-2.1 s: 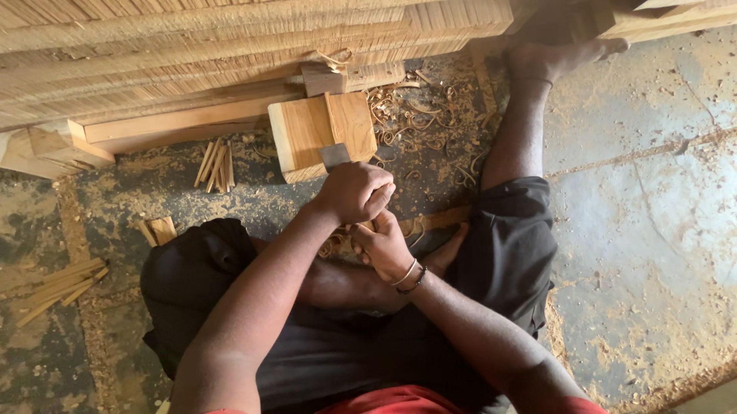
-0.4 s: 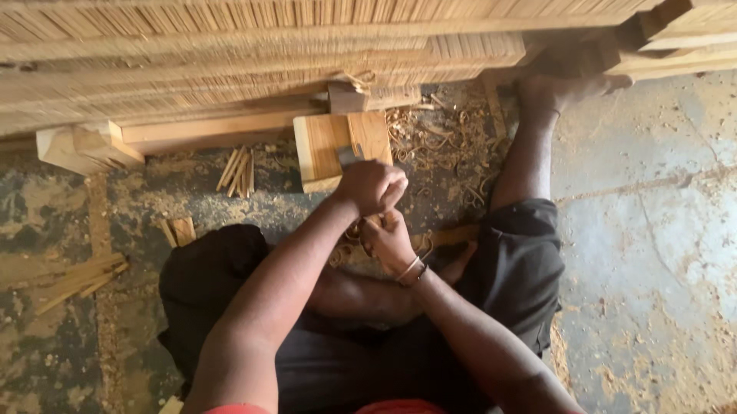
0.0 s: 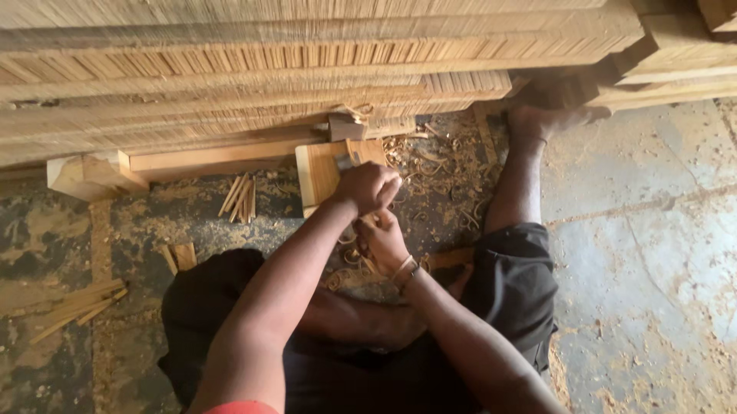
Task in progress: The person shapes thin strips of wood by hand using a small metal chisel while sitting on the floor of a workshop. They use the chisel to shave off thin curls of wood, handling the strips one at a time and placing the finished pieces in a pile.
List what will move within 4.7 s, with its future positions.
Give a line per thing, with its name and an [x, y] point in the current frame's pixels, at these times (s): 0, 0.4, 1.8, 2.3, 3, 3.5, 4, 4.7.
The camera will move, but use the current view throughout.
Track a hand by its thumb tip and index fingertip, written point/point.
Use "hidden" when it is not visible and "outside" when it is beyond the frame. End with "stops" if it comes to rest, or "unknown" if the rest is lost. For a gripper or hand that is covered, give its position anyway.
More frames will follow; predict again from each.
wide metal chisel with wooden handle: [358, 200] [359, 183] [397, 202] [401, 206] [396, 207] [386, 202] [379, 217] [365, 189]
left hand: [397, 188]/[383, 197] [393, 169]/[376, 179] [268, 177]/[261, 172] [277, 187]/[275, 190] [359, 180]/[348, 159] [356, 179]/[351, 166] [380, 192]/[377, 181] [402, 180]/[392, 186]
right hand: [358, 222]/[358, 216] [354, 203]/[353, 197] [387, 223]/[399, 189] [391, 225]/[403, 191] [388, 224]/[397, 194] [381, 230]/[388, 197] [370, 244]/[382, 207] [360, 224]/[359, 215]

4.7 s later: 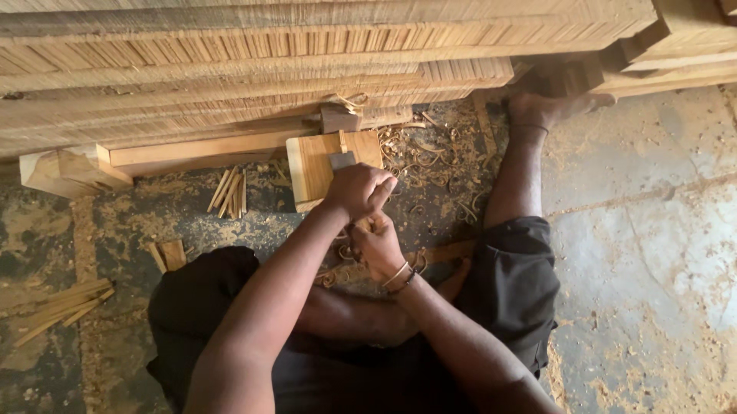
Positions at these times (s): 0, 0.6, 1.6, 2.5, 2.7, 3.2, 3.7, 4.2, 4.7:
wide metal chisel with wooden handle: [357, 195] [352, 170] [468, 208] [409, 225] [417, 222] [421, 216] [407, 218] [377, 213] [362, 234]
thin wooden strip: [343, 144] hidden hidden [393, 225] [395, 225] [368, 199] [341, 158] stops
left hand: [394, 186]/[385, 192] [367, 140]/[364, 158] [402, 159]/[400, 161] [388, 211]/[383, 200] [389, 212]/[379, 205] [350, 188]/[359, 180] [339, 180]/[337, 175] [339, 180]/[336, 175] [398, 230]/[391, 232]
right hand: [352, 230]/[352, 221] [348, 196]/[349, 171] [458, 220]/[471, 198] [403, 245]/[398, 242] [403, 243]/[403, 239] [414, 242]/[404, 237] [400, 250]/[392, 243] [374, 231]/[381, 197] [361, 266]/[362, 250]

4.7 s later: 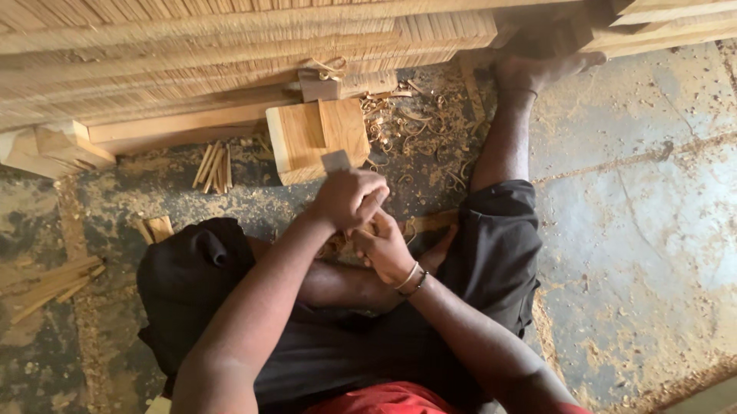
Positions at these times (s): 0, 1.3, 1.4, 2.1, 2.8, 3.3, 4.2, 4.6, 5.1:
wide metal chisel with wooden handle: [351, 200] [346, 189] [345, 195] [344, 166] [352, 207] [349, 181] [380, 175] [345, 194] [340, 147]
left hand: [387, 194]/[380, 198] [385, 168]/[381, 171] [384, 168]/[379, 172] [378, 139]/[376, 140] [389, 202]/[382, 204] [385, 166]/[380, 172] [316, 132]/[317, 128] [382, 186]/[375, 190] [373, 126]/[366, 137]
right hand: [352, 233]/[352, 217] [343, 221]/[340, 209] [341, 220]/[339, 207] [336, 179]/[336, 172] [349, 233]/[350, 223] [343, 207]/[344, 201] [374, 186]/[382, 159] [343, 227]/[344, 214] [336, 179]/[337, 172]

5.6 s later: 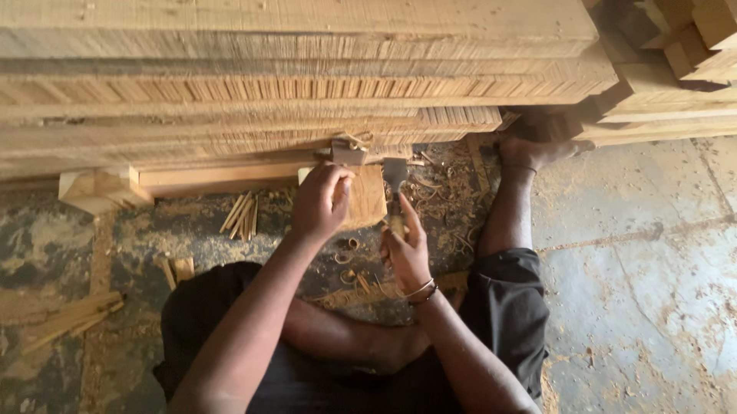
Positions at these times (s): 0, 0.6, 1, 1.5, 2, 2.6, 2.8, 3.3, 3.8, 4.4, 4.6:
wide metal chisel with wooden handle: [397, 200] [377, 236] [378, 239] [377, 239] [365, 241] [360, 209] [359, 204] [367, 234] [367, 227] [364, 199] [392, 196]
left hand: [347, 183]/[347, 181] [346, 207]/[342, 203] [347, 203]/[344, 199] [351, 201]/[348, 190] [403, 232]/[400, 235] [400, 191]/[390, 202] [397, 180]/[393, 183] [406, 224]/[392, 234] [405, 209]/[395, 219] [379, 174]/[379, 183] [336, 187]/[339, 192]
right hand: [385, 232]/[399, 196] [371, 263]/[380, 227] [372, 264]/[381, 228] [372, 264]/[381, 227] [360, 272]/[360, 263] [355, 231]/[355, 223] [356, 229]/[357, 211] [365, 266]/[363, 259] [362, 252]/[363, 244] [360, 220]/[361, 193] [386, 220]/[396, 183]

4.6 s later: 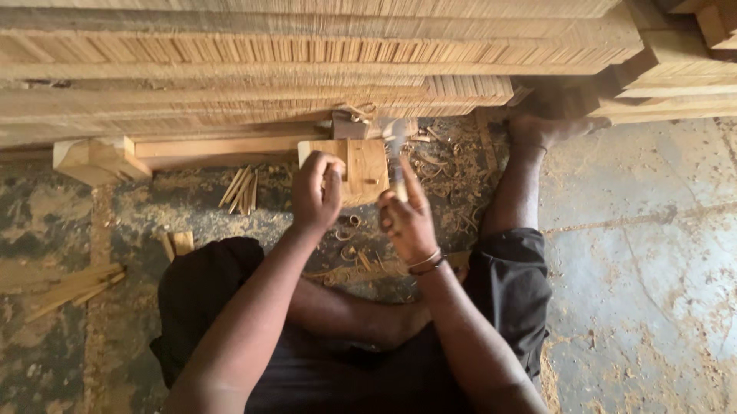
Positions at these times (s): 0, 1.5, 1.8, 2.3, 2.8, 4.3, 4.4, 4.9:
wide metal chisel with wooden handle: [396, 171] [410, 201] [394, 197] [395, 199] [383, 207] [366, 173] [366, 186] [366, 219]
left hand: [337, 160]/[341, 166] [357, 183]/[357, 169] [357, 182]/[334, 132] [344, 165]/[347, 165] [342, 169]/[348, 165] [394, 153]/[392, 158] [396, 177]/[385, 186] [406, 209]/[399, 211]
right hand: [389, 196]/[401, 159] [398, 214]/[412, 194] [385, 219]/[396, 195] [385, 220]/[397, 195] [376, 225]/[386, 200] [355, 204]/[356, 197] [360, 213]/[360, 208] [364, 252]/[361, 241]

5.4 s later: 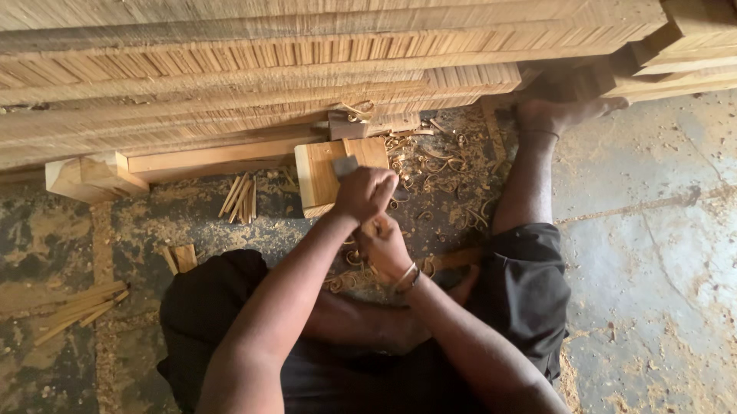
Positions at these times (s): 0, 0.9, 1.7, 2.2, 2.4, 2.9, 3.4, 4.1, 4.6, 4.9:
wide metal chisel with wooden handle: [360, 202] [420, 192] [374, 215] [368, 203] [368, 197] [361, 184] [431, 222] [399, 220] [399, 217] [391, 216]
left hand: [396, 179]/[386, 194] [376, 181]/[363, 168] [403, 209]/[393, 215] [404, 186]/[397, 191] [404, 179]/[397, 186] [363, 145]/[372, 156] [360, 167]/[346, 157] [348, 170]/[340, 163] [353, 185]/[347, 165] [358, 179]/[353, 157]
right hand: [359, 230]/[357, 224] [408, 223]/[425, 187] [370, 246]/[371, 226] [365, 231]/[364, 220] [364, 225]/[363, 217] [360, 199]/[360, 178] [420, 243]/[438, 211] [392, 241]/[402, 210] [391, 240]/[402, 206] [384, 242]/[396, 205]

